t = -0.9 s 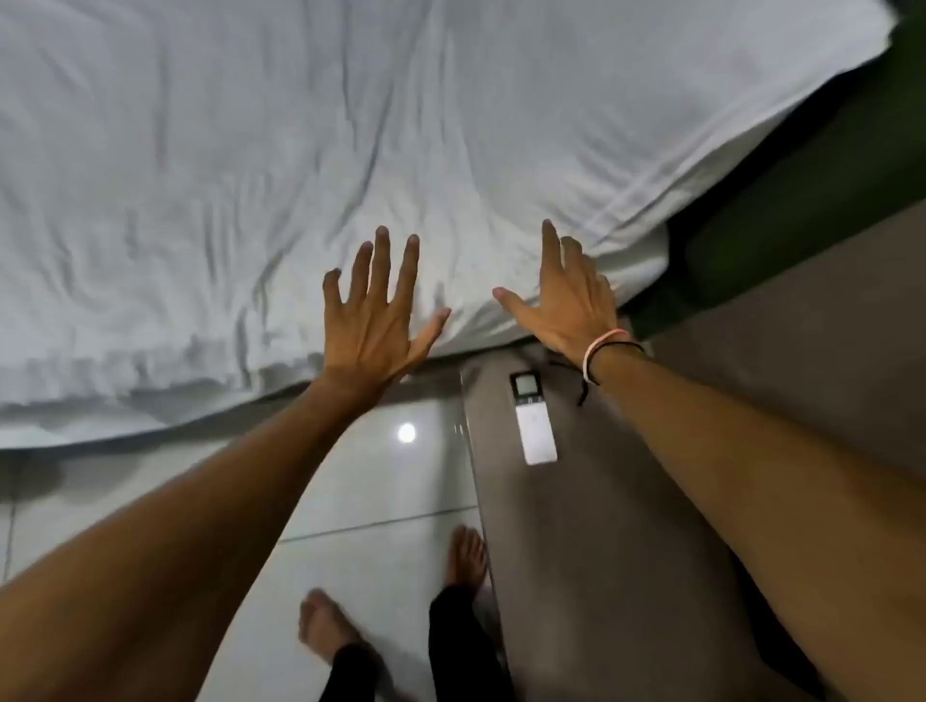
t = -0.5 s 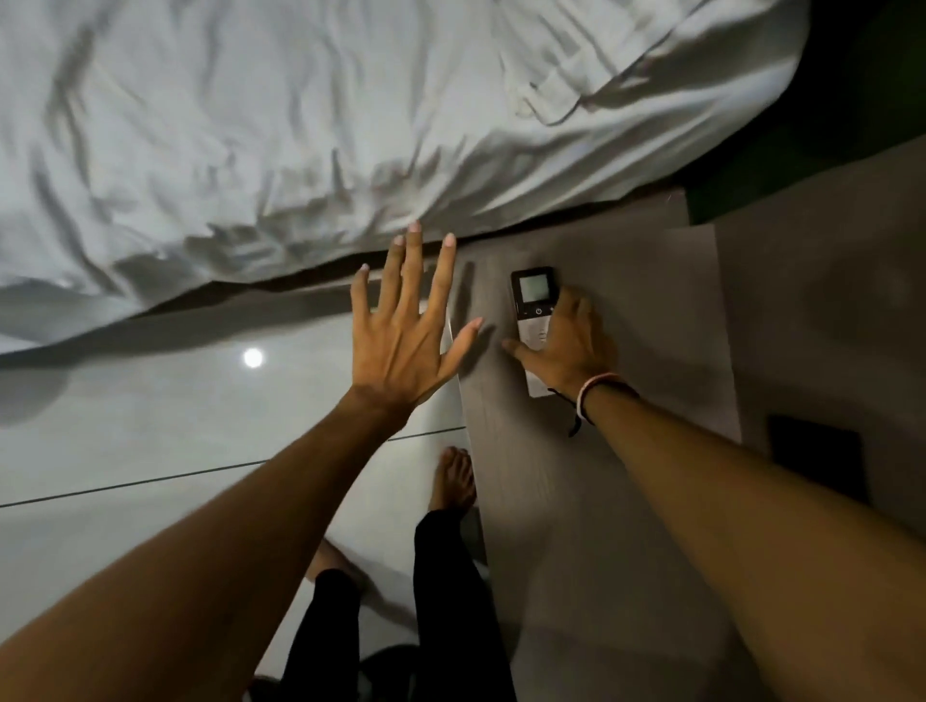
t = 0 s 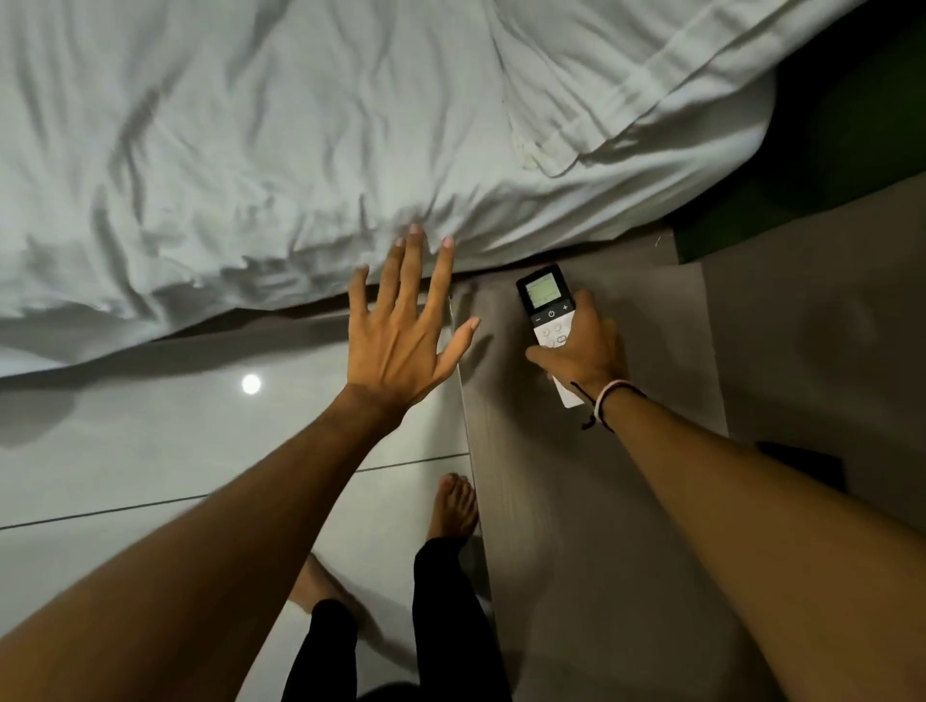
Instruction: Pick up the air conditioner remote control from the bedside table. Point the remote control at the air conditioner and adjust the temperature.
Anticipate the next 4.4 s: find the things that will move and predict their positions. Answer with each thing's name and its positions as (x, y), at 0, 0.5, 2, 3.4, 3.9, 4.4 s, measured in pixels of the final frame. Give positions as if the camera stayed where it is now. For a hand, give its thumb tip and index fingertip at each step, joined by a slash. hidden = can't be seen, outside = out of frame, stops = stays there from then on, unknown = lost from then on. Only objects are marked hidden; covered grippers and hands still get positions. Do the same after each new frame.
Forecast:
right hand: (530, 354)/(563, 320) outside unknown

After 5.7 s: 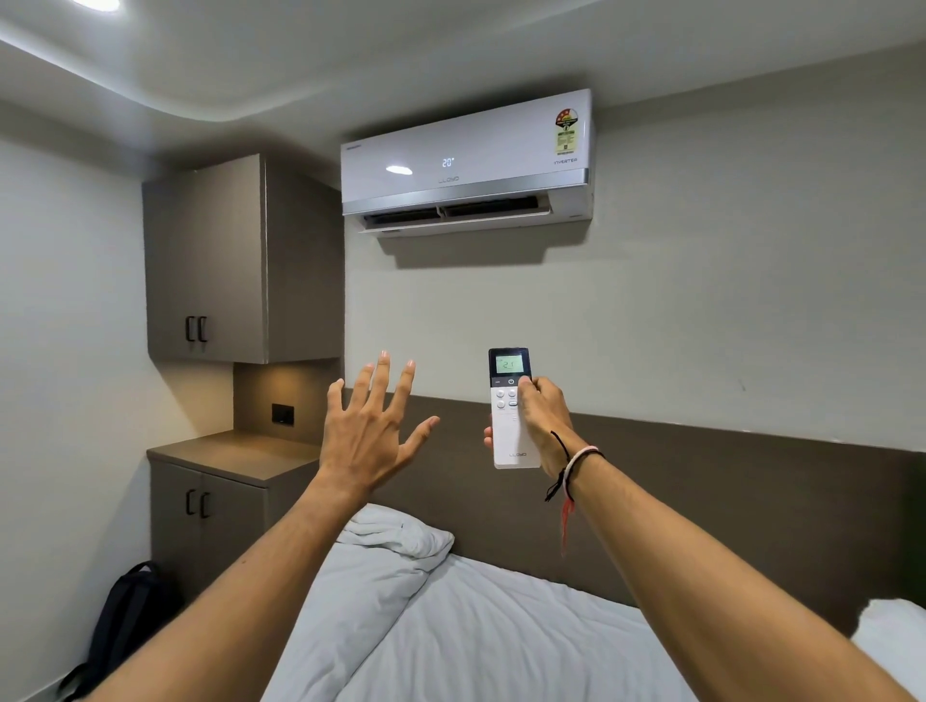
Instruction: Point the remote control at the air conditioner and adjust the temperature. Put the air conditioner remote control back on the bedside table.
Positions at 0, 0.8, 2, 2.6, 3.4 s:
white and black air conditioner remote: (514, 408) (515, 408) (632, 497) outside outside
left hand: (433, 416)/(404, 369) (434, 413)/(404, 362) (559, 488)/(526, 439) outside outside
right hand: (520, 381)/(511, 396) (524, 380)/(514, 395) (604, 489)/(616, 482) outside outside

